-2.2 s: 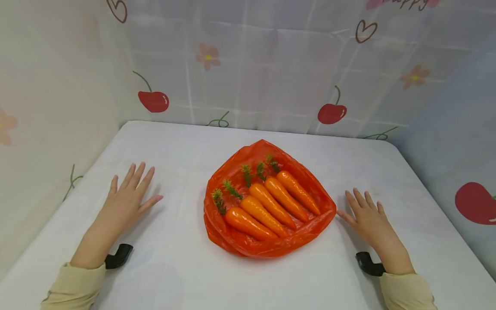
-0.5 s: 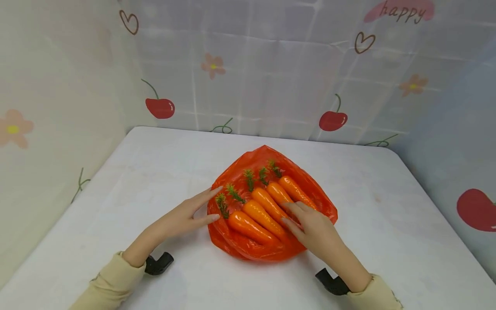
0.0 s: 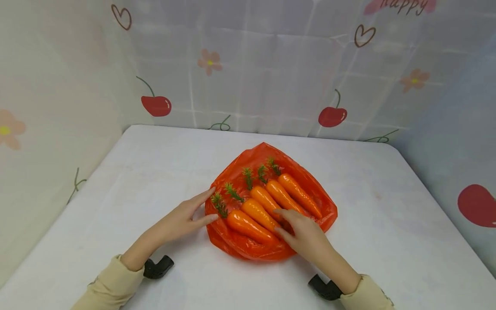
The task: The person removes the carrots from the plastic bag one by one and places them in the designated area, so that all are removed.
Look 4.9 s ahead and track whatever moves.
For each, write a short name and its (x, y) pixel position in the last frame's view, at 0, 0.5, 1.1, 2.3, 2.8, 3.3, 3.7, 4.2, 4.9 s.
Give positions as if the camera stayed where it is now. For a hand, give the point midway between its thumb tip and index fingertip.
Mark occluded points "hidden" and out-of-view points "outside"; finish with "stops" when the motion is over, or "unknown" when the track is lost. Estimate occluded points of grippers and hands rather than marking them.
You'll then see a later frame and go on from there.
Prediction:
orange toy carrot: (263, 216) (262, 217) (262, 217) (270, 211) (295, 189) (337, 167) (345, 168) (335, 177) (329, 181)
right hand: (275, 223) (274, 227) (275, 226) (286, 218) (311, 200) (349, 180) (357, 178) (350, 186) (345, 188)

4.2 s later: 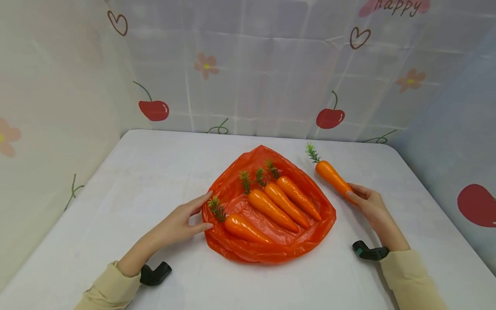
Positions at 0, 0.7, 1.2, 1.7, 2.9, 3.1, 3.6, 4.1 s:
right hand: (349, 187) (344, 189) (345, 189) (345, 190) (350, 185) (352, 182) (343, 176) (296, 197)

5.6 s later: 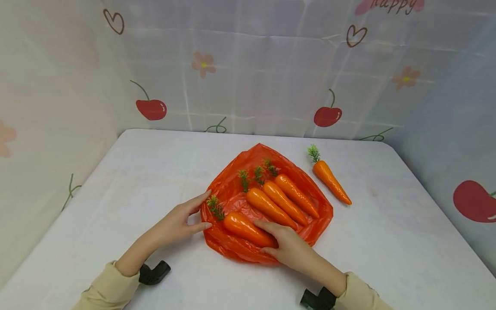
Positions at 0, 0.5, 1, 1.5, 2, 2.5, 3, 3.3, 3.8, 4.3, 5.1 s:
orange toy carrot: (247, 228) (247, 228) (248, 228) (249, 228) (252, 224) (260, 214) (269, 204) (281, 191) (307, 175) (342, 166) (351, 176)
right hand: (259, 236) (259, 235) (259, 234) (261, 233) (266, 229) (274, 221) (283, 210) (295, 200) (318, 183) (351, 172) (359, 180)

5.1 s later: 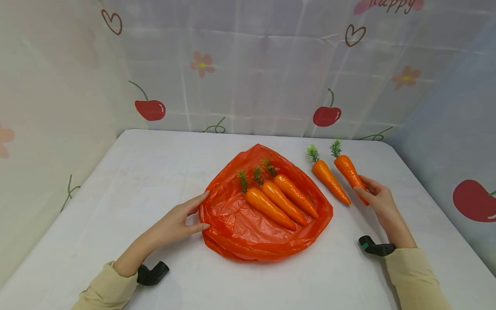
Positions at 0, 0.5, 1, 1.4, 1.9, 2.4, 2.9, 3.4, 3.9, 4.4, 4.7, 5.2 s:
right hand: (359, 180) (354, 179) (350, 178) (348, 179) (348, 179) (355, 168) (323, 174) (285, 199) (276, 208) (272, 213) stops

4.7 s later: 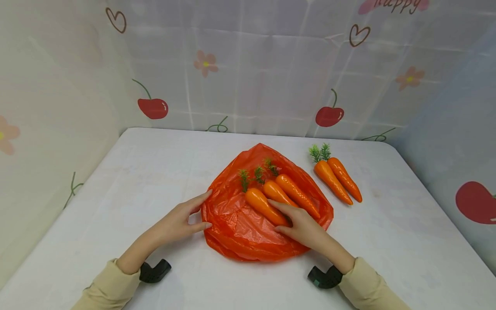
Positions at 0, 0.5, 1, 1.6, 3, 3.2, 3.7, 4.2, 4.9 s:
orange toy carrot: (267, 208) (263, 208) (263, 206) (270, 194) (351, 161) (359, 160) (364, 165) (360, 169) (356, 171)
right hand: (273, 215) (273, 214) (274, 212) (283, 202) (363, 168) (370, 169) (375, 173) (369, 174) (364, 176)

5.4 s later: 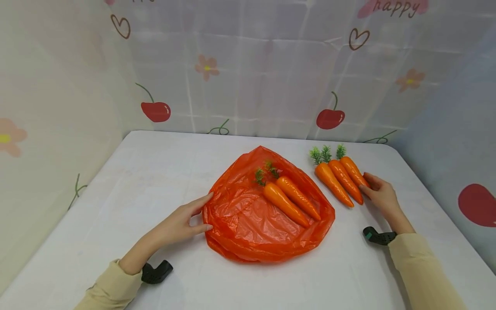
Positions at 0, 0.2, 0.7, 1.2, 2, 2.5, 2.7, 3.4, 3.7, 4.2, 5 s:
right hand: (365, 178) (368, 176) (366, 171) (356, 169) (326, 174) (310, 184) (304, 188) (293, 198) (291, 204) (288, 207) (285, 208)

